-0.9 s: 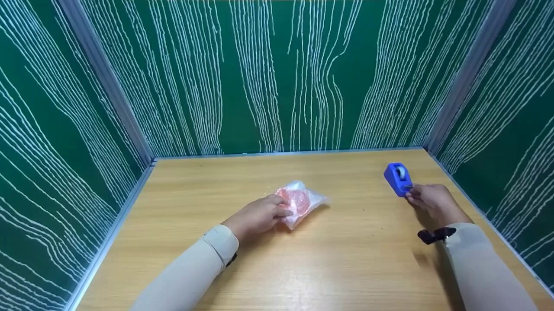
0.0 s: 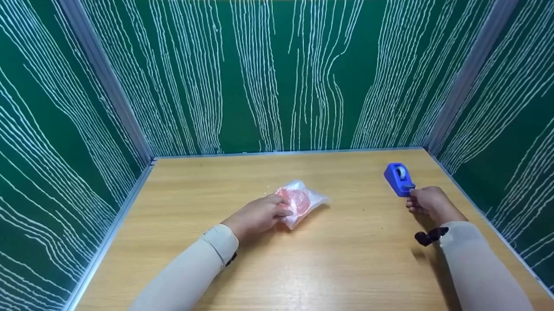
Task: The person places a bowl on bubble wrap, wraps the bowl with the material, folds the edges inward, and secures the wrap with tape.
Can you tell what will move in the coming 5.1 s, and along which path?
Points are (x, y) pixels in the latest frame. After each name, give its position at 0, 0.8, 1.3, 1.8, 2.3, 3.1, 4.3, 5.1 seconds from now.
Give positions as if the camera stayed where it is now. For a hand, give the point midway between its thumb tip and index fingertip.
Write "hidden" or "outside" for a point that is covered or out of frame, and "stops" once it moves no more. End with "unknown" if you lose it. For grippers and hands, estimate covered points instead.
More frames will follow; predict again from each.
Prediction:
left hand: (301, 214) (301, 212) (301, 215) (300, 212) (301, 210) (302, 203) (301, 213) (304, 212)
right hand: (425, 192) (426, 194) (421, 191) (360, 185) (316, 200) (311, 202) (316, 199) (315, 191)

